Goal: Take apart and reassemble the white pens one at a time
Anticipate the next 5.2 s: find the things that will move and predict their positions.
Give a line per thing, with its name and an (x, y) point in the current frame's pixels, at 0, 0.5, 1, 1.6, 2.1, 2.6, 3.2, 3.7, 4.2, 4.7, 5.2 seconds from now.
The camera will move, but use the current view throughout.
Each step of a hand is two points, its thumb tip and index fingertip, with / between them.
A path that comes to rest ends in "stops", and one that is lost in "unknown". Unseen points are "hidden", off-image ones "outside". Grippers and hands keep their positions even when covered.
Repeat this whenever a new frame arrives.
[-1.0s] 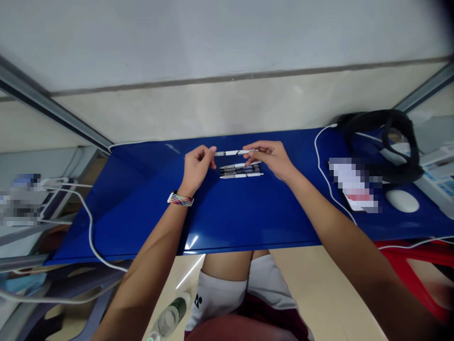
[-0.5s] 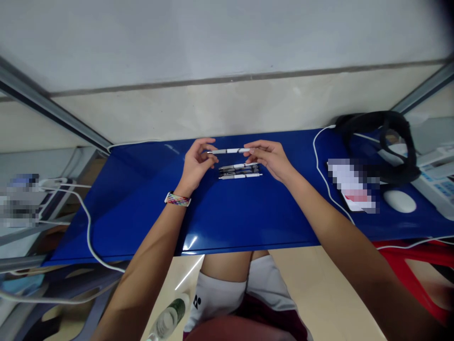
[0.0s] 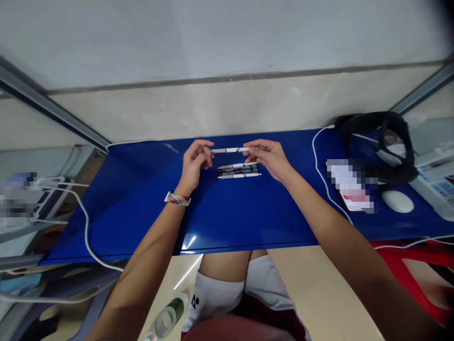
left hand: (213, 150)/(213, 145) (218, 150)/(220, 153) (221, 155)/(220, 152) (225, 159)/(222, 157) (221, 155)/(213, 150) (222, 154)/(217, 149) stops
right hand: (246, 149)/(244, 146) (245, 150)/(244, 148) (246, 149)/(244, 146) (248, 149)/(246, 148) (256, 137)/(242, 139) (258, 137)/(249, 140) (257, 141)/(255, 140) (260, 139)/(252, 138) (259, 142)/(254, 137) (259, 140)/(251, 136) (262, 139)/(253, 136)

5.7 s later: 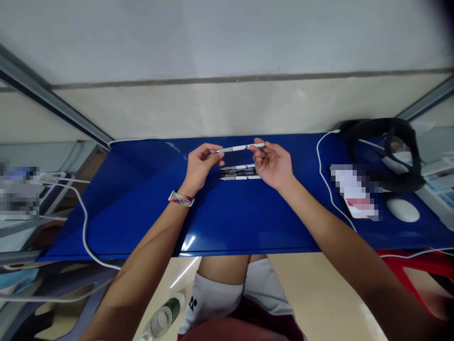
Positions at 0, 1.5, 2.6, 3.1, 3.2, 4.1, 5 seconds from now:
white pen: (240, 148) (240, 150) (243, 163) stops
left hand: (225, 154)/(221, 150) (227, 155)/(222, 152) (225, 163)/(229, 161) (224, 153)/(228, 154) (224, 152)/(229, 156) (221, 152)/(224, 158) (222, 152)/(224, 159)
right hand: (264, 142)/(256, 138) (254, 149)/(252, 146) (257, 159)/(252, 160) (256, 152)/(248, 150) (257, 151)/(248, 149) (241, 168)/(242, 177) (244, 185)/(246, 184)

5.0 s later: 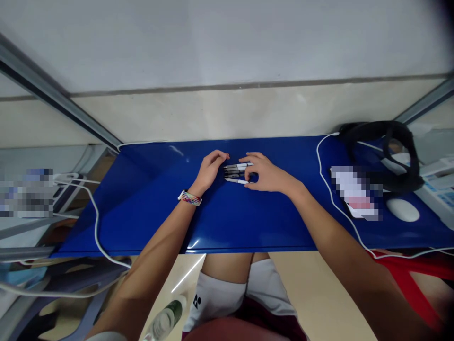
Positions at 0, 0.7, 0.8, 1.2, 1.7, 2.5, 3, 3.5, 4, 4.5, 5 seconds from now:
white pen with gray grip: (243, 182) (245, 159) (243, 155) (242, 156) (244, 154) (243, 154) (244, 153) (247, 149) stops
left hand: (226, 154)/(228, 160) (234, 157)/(231, 166) (231, 153)/(225, 167) (229, 152)/(222, 175) (228, 152)/(228, 163) (226, 151)/(227, 162) (221, 148)/(220, 170) (220, 147)/(219, 158) stops
right hand: (247, 185)/(248, 184) (251, 156)/(250, 159) (252, 153)/(252, 153) (253, 154)/(253, 151) (255, 151)/(256, 148) (255, 152)/(255, 149) (257, 151)/(256, 147) (265, 145)/(265, 144) (269, 146)/(267, 142) stops

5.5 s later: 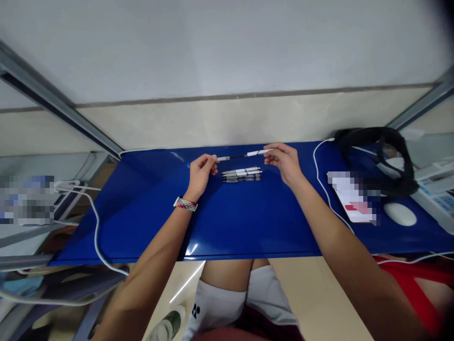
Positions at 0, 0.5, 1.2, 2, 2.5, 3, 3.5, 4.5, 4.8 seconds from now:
left hand: (217, 155)/(218, 164) (220, 155)/(215, 179) (231, 169)/(221, 147) (225, 159)/(226, 152) (226, 162)/(225, 158) (229, 163)/(227, 162) (227, 161)/(224, 158) (232, 163)/(229, 161) (231, 162)/(228, 161)
right hand: (267, 152)/(265, 149) (251, 161)/(250, 159) (253, 160)/(252, 157) (252, 159)/(251, 157) (252, 161)/(251, 158) (260, 155)/(253, 153) (259, 153)/(251, 149) (262, 151)/(260, 147) (263, 150)/(260, 144)

